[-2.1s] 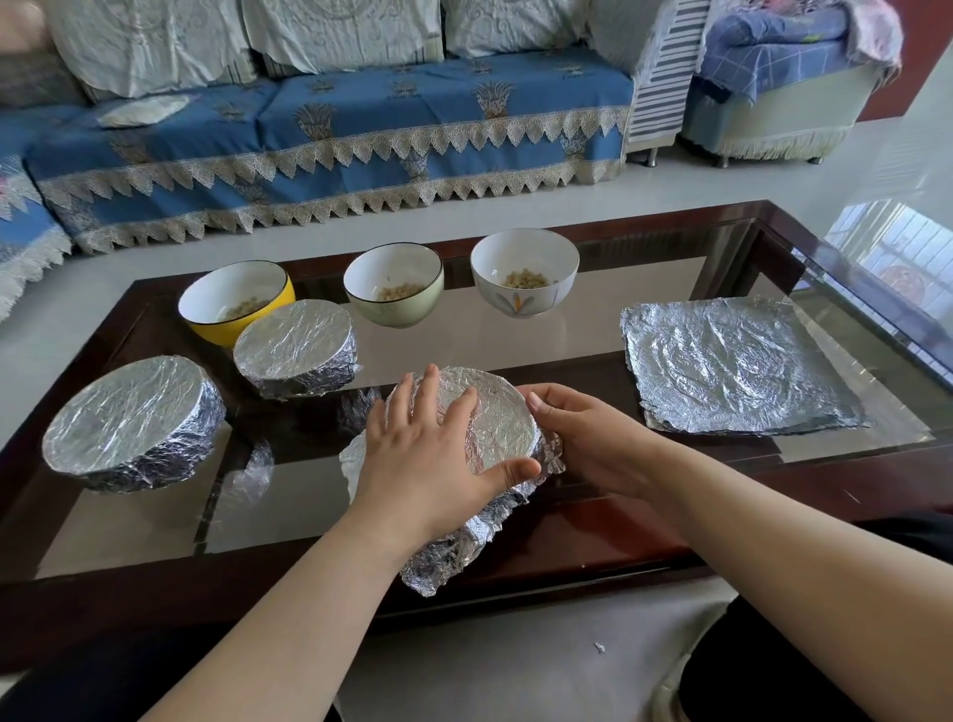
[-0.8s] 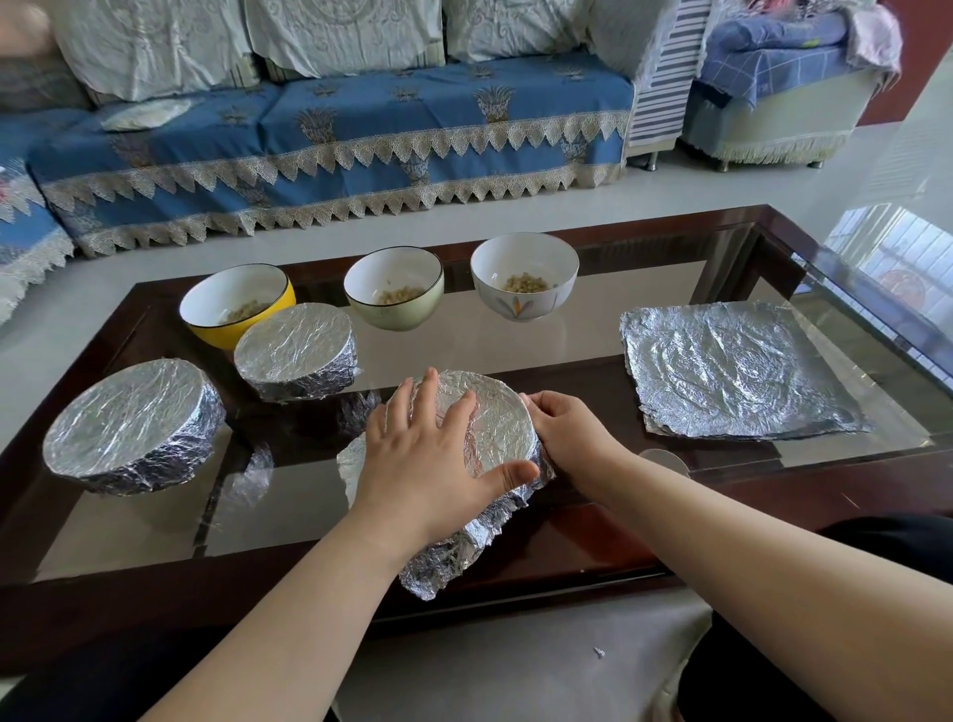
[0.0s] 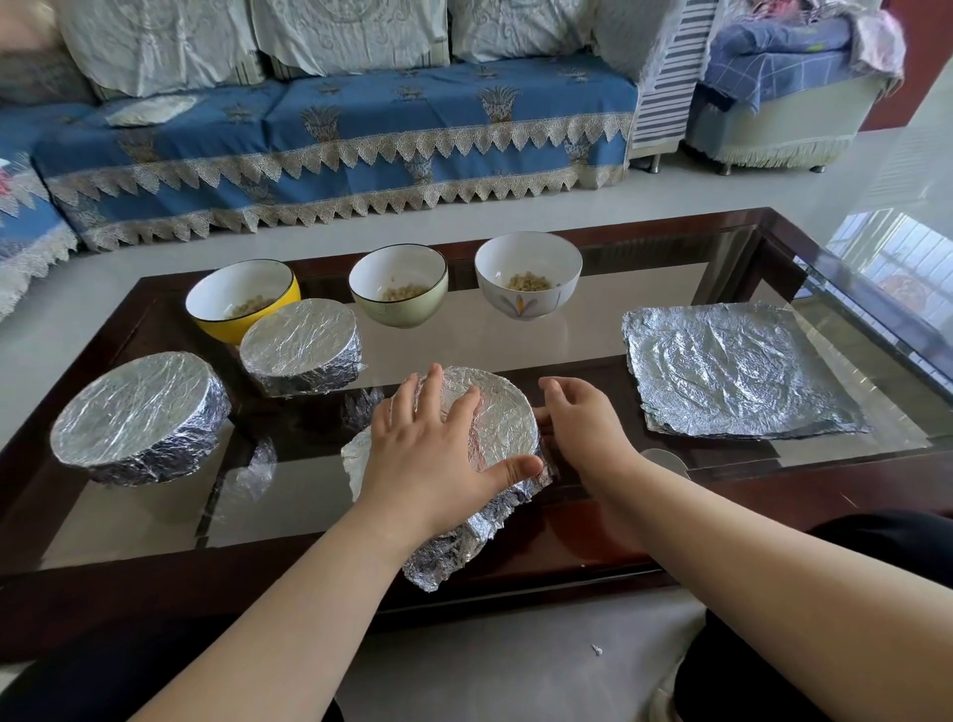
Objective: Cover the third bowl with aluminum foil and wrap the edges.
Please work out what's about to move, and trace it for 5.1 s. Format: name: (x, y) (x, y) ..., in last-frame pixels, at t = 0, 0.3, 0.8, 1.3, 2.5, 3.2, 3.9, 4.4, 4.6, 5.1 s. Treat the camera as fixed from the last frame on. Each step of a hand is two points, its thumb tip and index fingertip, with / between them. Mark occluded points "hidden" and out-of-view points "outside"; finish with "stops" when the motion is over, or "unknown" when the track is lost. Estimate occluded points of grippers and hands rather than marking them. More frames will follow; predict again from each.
left hand: (535, 457)/(474, 377) (533, 446)/(469, 376) (522, 474)/(444, 376) (523, 474)/(458, 378) (518, 471)/(443, 374) (513, 485)/(432, 377) (517, 483)/(432, 379) (492, 411)/(443, 352) (520, 408)/(494, 346) (529, 481)/(501, 378)
right hand: (545, 377)/(536, 382) (518, 401)/(515, 410) (529, 384)/(515, 406) (533, 399)/(524, 421) (514, 399)/(519, 404) (531, 403)/(527, 419) (541, 418)/(529, 400) (509, 394)/(506, 370) (513, 399)/(508, 369) (521, 409)/(516, 381)

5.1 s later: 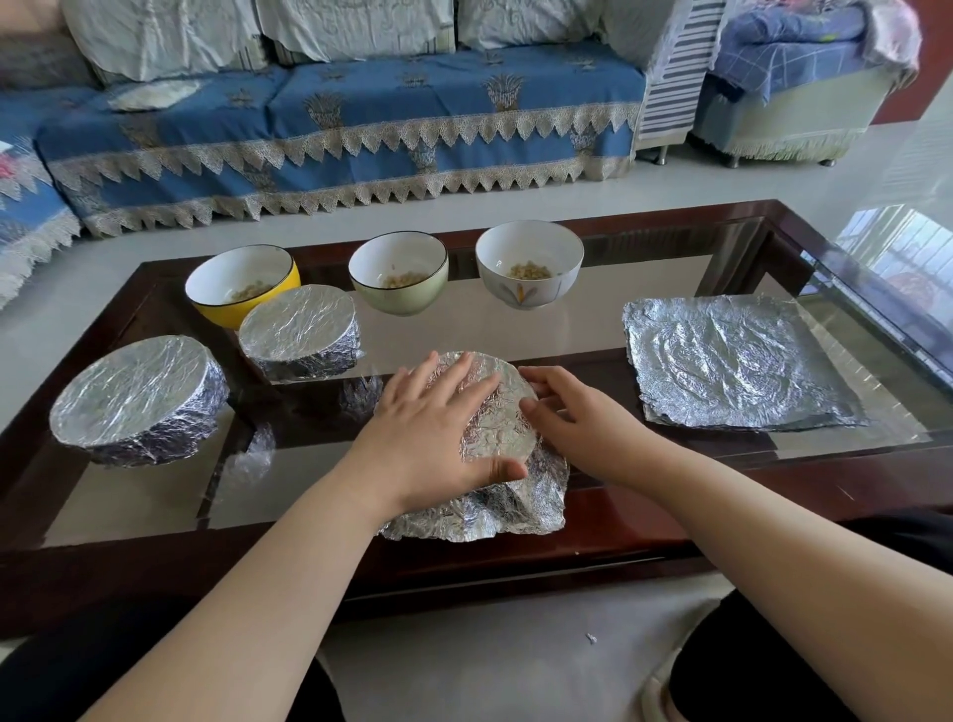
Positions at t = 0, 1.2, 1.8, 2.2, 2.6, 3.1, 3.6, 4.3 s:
left hand: (524, 468)/(500, 365) (521, 477)/(480, 369) (540, 436)/(465, 358) (495, 450)/(413, 360) (500, 469)/(408, 364) stops
right hand: (519, 397)/(514, 369) (527, 388)/(533, 411) (527, 376)/(520, 371) (518, 378)/(510, 369) (518, 410)/(504, 378) (515, 394)/(512, 394) (520, 383)/(522, 403) (510, 393)/(511, 392)

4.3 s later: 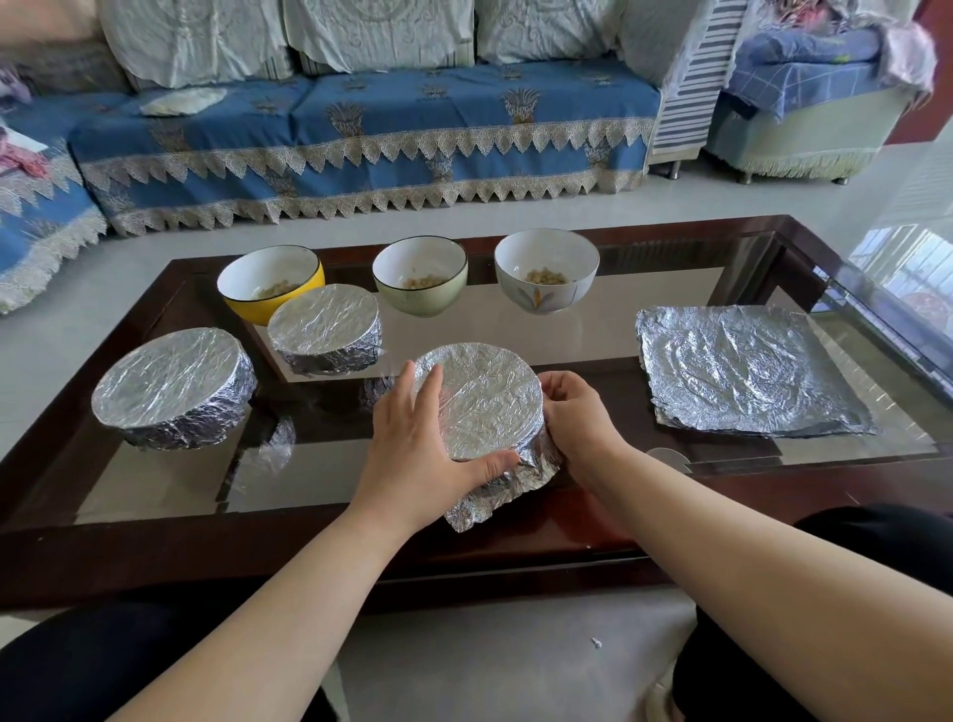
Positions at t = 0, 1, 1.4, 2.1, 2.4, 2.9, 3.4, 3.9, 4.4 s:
left hand: (517, 457)/(434, 360) (502, 423)/(403, 355) (501, 425)/(409, 354) (505, 424)/(413, 356) (507, 428)/(412, 360) (474, 414)/(398, 356) (478, 422)/(401, 362) (486, 425)/(399, 368) (487, 422)/(394, 367)
right hand: (525, 392)/(526, 391) (543, 374)/(528, 372) (544, 381)/(537, 388) (533, 381)/(520, 385) (531, 380)/(527, 383) (527, 393)/(517, 391) (524, 403)/(520, 397) (553, 352)/(536, 377) (510, 434)/(520, 400)

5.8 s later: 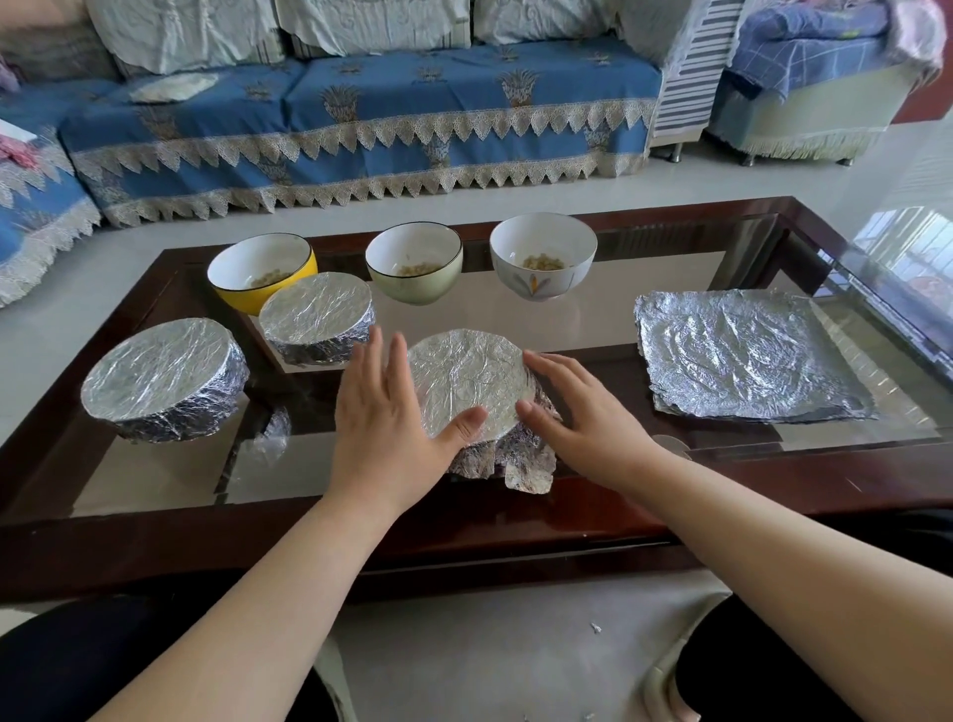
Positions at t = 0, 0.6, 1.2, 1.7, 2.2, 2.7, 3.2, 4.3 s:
left hand: (484, 406)/(395, 334) (503, 441)/(442, 335) (514, 429)/(439, 337) (513, 426)/(440, 339) (514, 424)/(438, 338) stops
right hand: (517, 401)/(522, 350) (531, 398)/(531, 361) (531, 386)/(521, 392) (531, 398)/(538, 389) (543, 391)/(536, 383) (541, 384)/(535, 376) (547, 405)/(527, 349) (553, 405)/(511, 388)

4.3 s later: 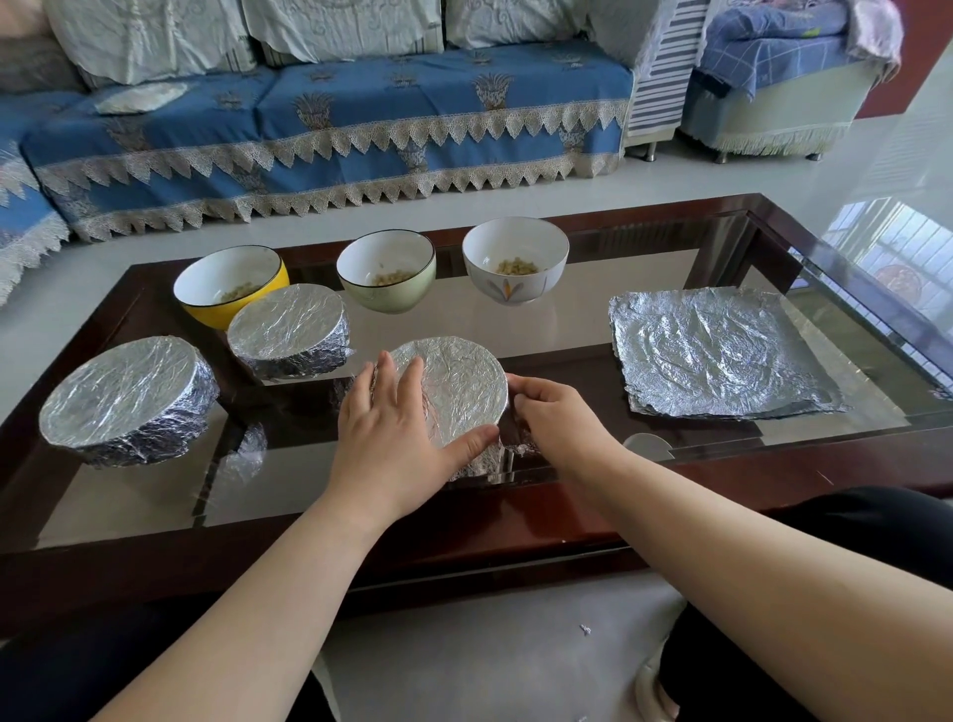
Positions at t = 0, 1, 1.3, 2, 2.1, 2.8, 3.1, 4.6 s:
left hand: (487, 427)/(409, 350) (458, 395)/(390, 351) (465, 401)/(427, 336) (471, 405)/(435, 342) (470, 405)/(434, 342) (471, 404)/(432, 342) (470, 401)/(431, 344) (477, 396)/(420, 349)
right hand: (528, 411)/(485, 395) (538, 426)/(485, 376) (509, 376)/(498, 379) (505, 362)/(488, 360) (503, 363)/(487, 371) (503, 391)/(491, 379) (508, 408)/(494, 387) (507, 401)/(466, 400)

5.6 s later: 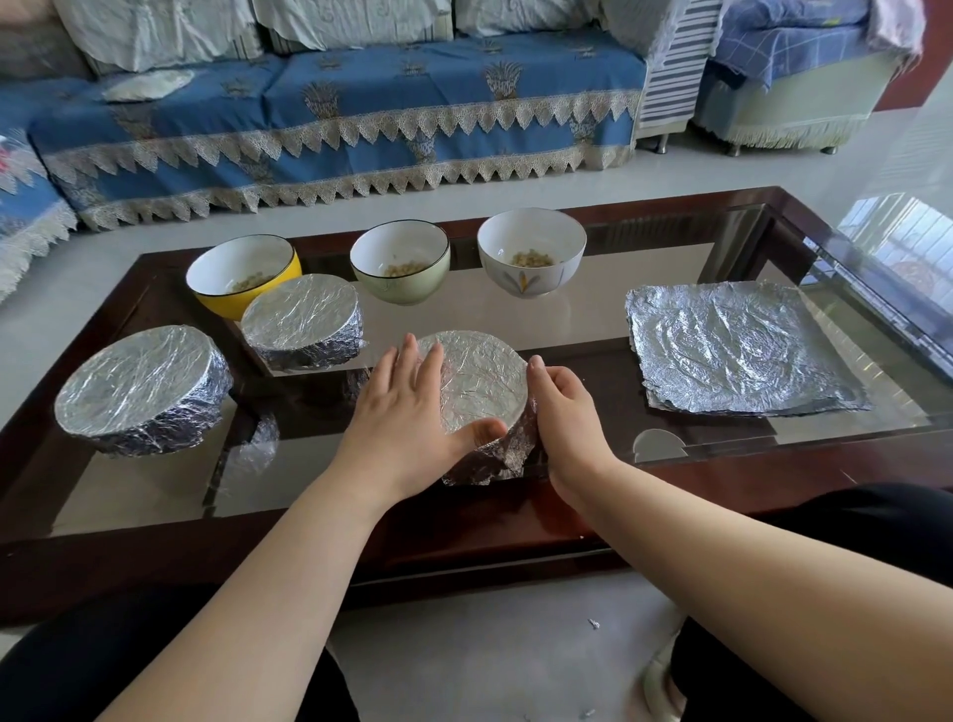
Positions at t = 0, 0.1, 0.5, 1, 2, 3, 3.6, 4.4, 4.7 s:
left hand: (502, 422)/(434, 337) (504, 421)/(434, 338) (505, 421)/(438, 342) (505, 419)/(435, 341) (511, 400)/(428, 344) (495, 393)/(432, 351) (498, 384)/(429, 343) (505, 444)/(431, 344) (517, 429)/(428, 342)
right hand: (530, 355)/(519, 382) (529, 354)/(519, 385) (524, 358)/(535, 386) (520, 365)/(515, 384) (544, 363)/(508, 378) (527, 369)/(529, 401) (526, 393)/(513, 382) (526, 403)/(523, 372) (534, 389)/(516, 375)

